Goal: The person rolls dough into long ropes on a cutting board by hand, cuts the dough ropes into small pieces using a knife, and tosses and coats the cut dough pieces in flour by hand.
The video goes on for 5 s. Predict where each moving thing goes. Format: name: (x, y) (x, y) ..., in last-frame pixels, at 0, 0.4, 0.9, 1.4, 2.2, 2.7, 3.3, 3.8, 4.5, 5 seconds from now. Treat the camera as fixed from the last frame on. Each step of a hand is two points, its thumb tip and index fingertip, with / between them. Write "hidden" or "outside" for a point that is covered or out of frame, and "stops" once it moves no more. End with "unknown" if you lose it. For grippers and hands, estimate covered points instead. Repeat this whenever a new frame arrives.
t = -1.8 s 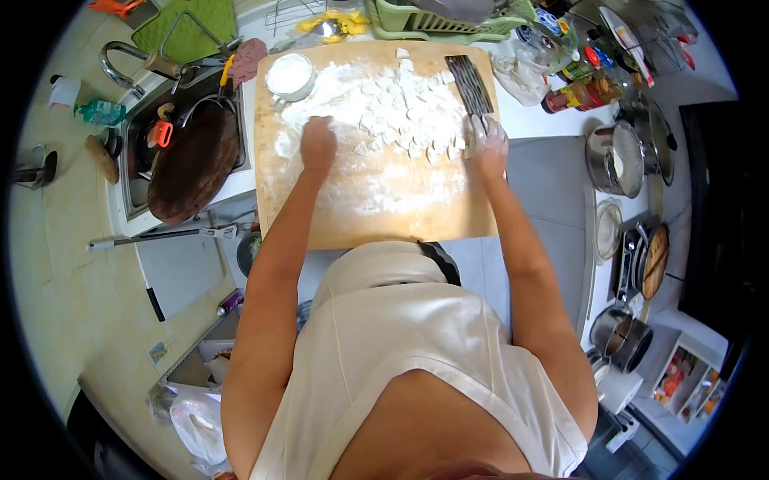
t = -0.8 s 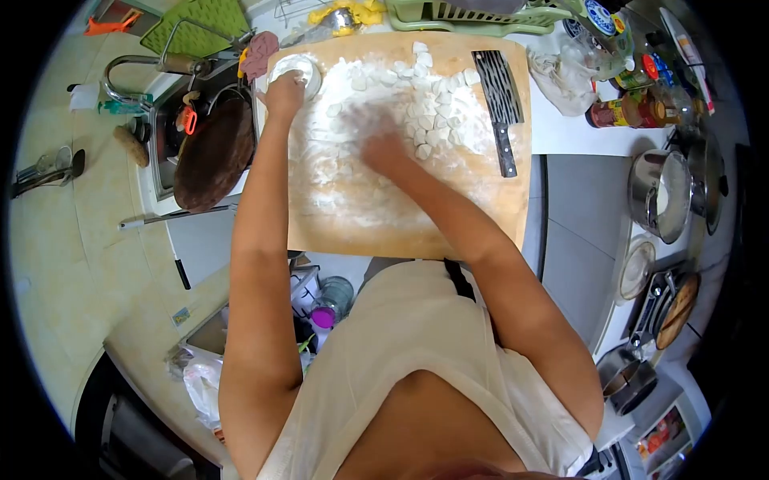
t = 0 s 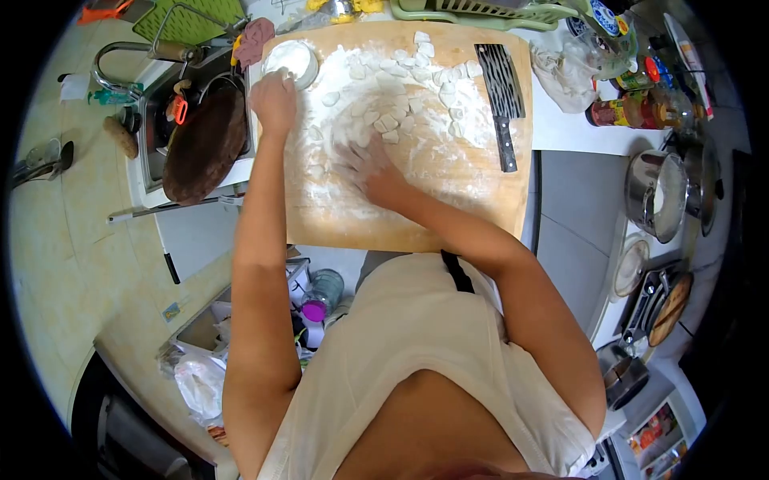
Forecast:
pile of cut dough pieces: (399, 102) (402, 97) (384, 93) (368, 88) (350, 104) (350, 111) (363, 97) (364, 91) stops
left hand: (289, 82)/(283, 70) (289, 76)/(287, 68) (365, 200)/(342, 167) (327, 128)/(315, 105) (370, 168)/(346, 145) (357, 175)/(329, 162) (335, 130)/(309, 113) (330, 141)/(312, 119) stops
right hand: (353, 181)/(339, 165) (378, 131)/(377, 103) (428, 138)/(433, 108) (394, 167)/(384, 142) (384, 129)/(370, 100) (385, 164)/(362, 145) (427, 145)/(421, 119) (423, 129)/(428, 105) (425, 140)/(428, 129) (431, 154)/(449, 134)

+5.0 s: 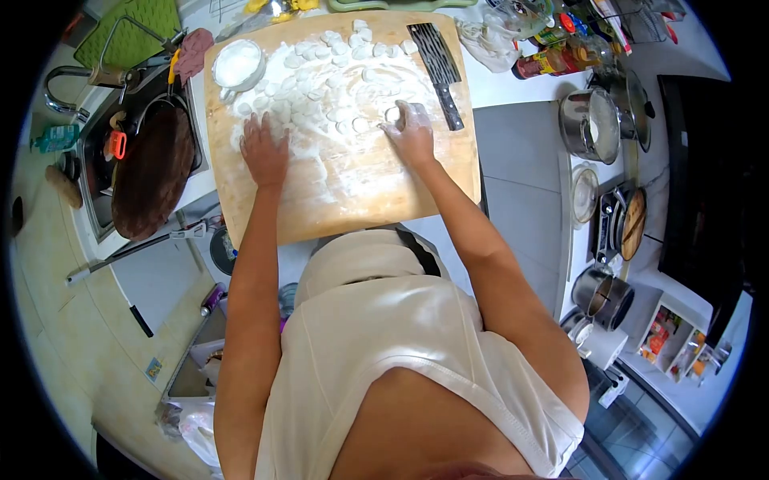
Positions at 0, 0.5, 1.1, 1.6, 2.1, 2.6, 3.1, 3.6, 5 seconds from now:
right hand: (385, 127)/(398, 105) (386, 122)/(391, 105) (382, 85)/(398, 61) (364, 129)/(360, 104) (357, 105)/(366, 77) (339, 132)/(347, 115) (346, 97)/(357, 70) (325, 125)/(329, 108) (318, 126)/(316, 108)

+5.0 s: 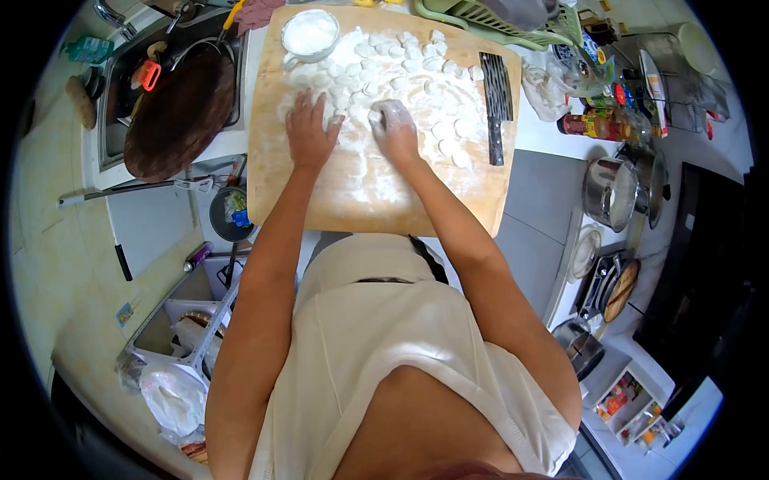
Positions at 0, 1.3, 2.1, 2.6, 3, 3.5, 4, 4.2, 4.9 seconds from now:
right hand: (372, 122)/(376, 105) (399, 104)/(404, 88) (401, 120)/(414, 97) (369, 140)/(371, 127) (382, 154)/(381, 140) (369, 143)/(373, 134) (361, 101)/(376, 74) (368, 105)/(388, 77) (375, 121)/(380, 108)

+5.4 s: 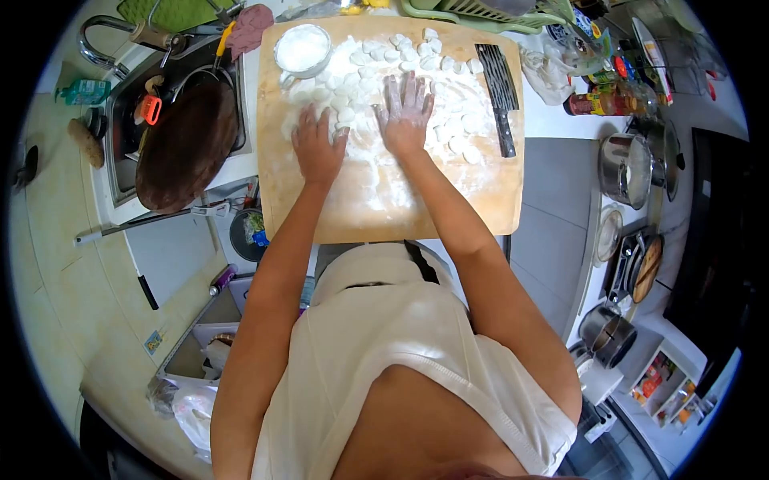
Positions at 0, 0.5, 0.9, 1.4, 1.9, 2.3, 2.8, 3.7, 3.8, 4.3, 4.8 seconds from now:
left hand: (344, 132)/(327, 111) (345, 131)/(327, 110) (344, 131)/(328, 110) (342, 131)/(328, 110) (344, 131)/(329, 111) (341, 130)/(327, 109) (305, 130)/(296, 115) (314, 128)/(298, 112) stops
right hand: (377, 109)/(391, 80) (387, 133)/(385, 110) (390, 139)/(392, 113) (368, 104)/(382, 74) (434, 94)/(445, 80) (395, 102)/(403, 75) (372, 142)/(373, 114) (370, 155)/(374, 136) (368, 152)/(373, 134) (366, 152)/(377, 133) (375, 160)/(380, 144)

